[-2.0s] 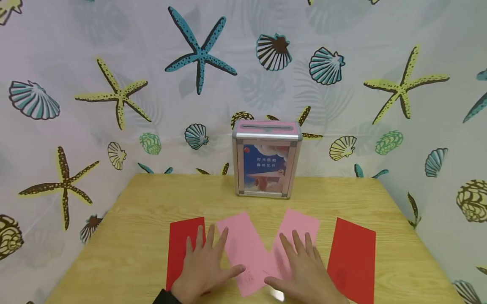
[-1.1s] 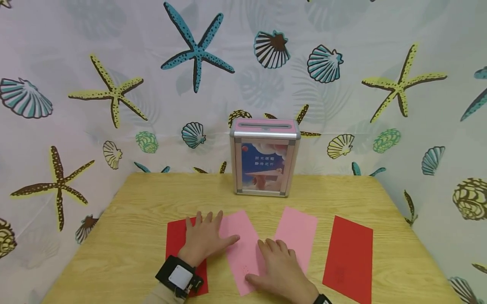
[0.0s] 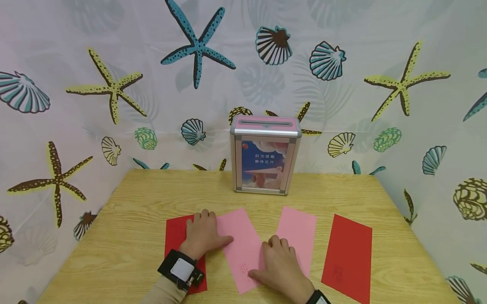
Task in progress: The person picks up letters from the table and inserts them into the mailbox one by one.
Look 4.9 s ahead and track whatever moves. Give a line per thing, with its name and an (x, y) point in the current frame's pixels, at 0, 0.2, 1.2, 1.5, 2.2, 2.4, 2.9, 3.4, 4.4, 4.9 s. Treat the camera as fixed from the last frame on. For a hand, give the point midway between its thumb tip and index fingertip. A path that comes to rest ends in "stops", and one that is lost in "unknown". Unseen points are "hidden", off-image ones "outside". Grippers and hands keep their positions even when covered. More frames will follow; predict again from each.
pink envelope: (242, 248) (242, 248) (239, 232) (241, 223) (260, 183) (265, 175) (275, 154) (278, 127) (276, 104) (277, 110)
left hand: (225, 225) (224, 224) (217, 196) (219, 190) (239, 154) (243, 145) (256, 124) (260, 125) (255, 127) (260, 115)
right hand: (257, 256) (257, 257) (263, 245) (263, 242) (275, 207) (278, 201) (287, 180) (289, 162) (297, 119) (301, 103)

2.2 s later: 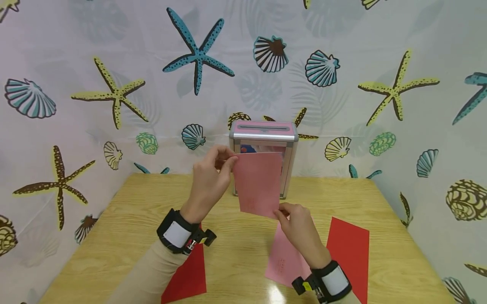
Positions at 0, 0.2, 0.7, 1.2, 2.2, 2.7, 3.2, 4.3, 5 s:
pink envelope: (258, 185) (263, 177) (272, 156) (274, 130) (273, 108) (273, 114) (265, 108) (269, 111) (265, 113)
left hand: (237, 157) (242, 148) (253, 127) (258, 128) (253, 130) (258, 119) (252, 117) stops
right hand: (273, 209) (276, 202) (285, 182) (286, 164) (293, 123) (296, 108) (294, 98) (294, 104) (290, 104)

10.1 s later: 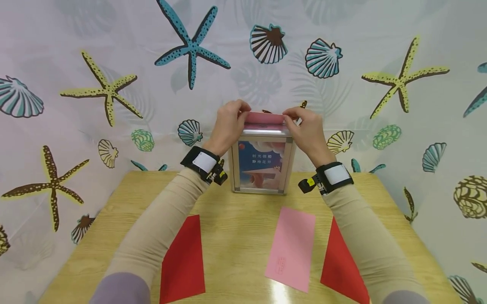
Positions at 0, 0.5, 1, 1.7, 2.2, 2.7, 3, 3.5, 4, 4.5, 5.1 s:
left hand: (250, 113) (252, 117) (251, 121) (229, 177) (210, 194) (210, 220) (223, 239) (230, 249) (197, 223) (188, 217) (189, 223)
right hand: (284, 117) (281, 120) (279, 122) (301, 169) (306, 202) (300, 224) (291, 239) (260, 248) (227, 247) (209, 265) (205, 275)

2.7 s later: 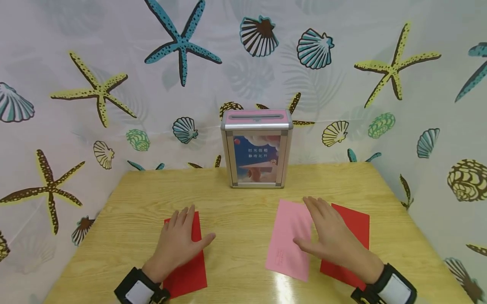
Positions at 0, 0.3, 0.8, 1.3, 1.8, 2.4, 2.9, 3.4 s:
red envelope: (191, 267) (191, 267) (191, 267) (191, 267) (191, 267) (185, 254) (186, 251) (199, 241)
left hand: (208, 216) (221, 234) (229, 244) (196, 219) (187, 214) (188, 220) (187, 218) (187, 211)
right hand: (297, 216) (289, 231) (258, 241) (226, 242) (209, 260) (205, 270) (206, 268) (217, 254)

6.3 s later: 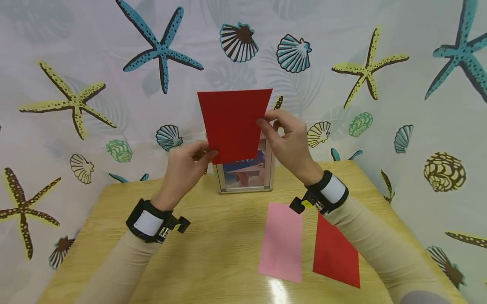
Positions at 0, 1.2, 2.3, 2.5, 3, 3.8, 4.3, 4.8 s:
red envelope: (234, 127) (246, 87) (239, 102) (240, 104) (241, 106) (240, 107) (243, 107) (242, 114)
left hand: (220, 150) (228, 98) (222, 110) (221, 113) (229, 108) (230, 105) (228, 102) (226, 110)
right hand: (258, 123) (269, 81) (262, 98) (262, 97) (263, 99) (263, 98) (265, 99) (261, 105)

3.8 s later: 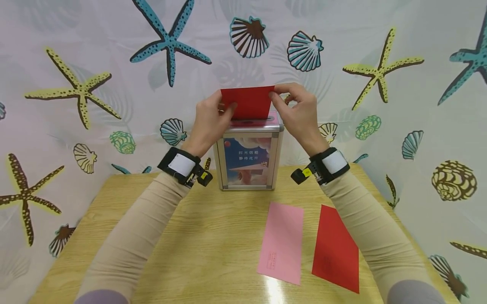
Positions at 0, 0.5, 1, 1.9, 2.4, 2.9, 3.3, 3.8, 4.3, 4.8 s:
red envelope: (248, 104) (250, 105) (249, 111) (246, 115) (247, 117) hidden hidden hidden hidden hidden
left hand: (238, 102) (236, 98) (233, 106) (231, 112) (231, 116) (224, 129) (238, 175) (266, 236) (273, 256) (271, 258)
right hand: (272, 96) (273, 97) (269, 103) (265, 115) (266, 117) (282, 131) (280, 170) (283, 219) (288, 242) (294, 241)

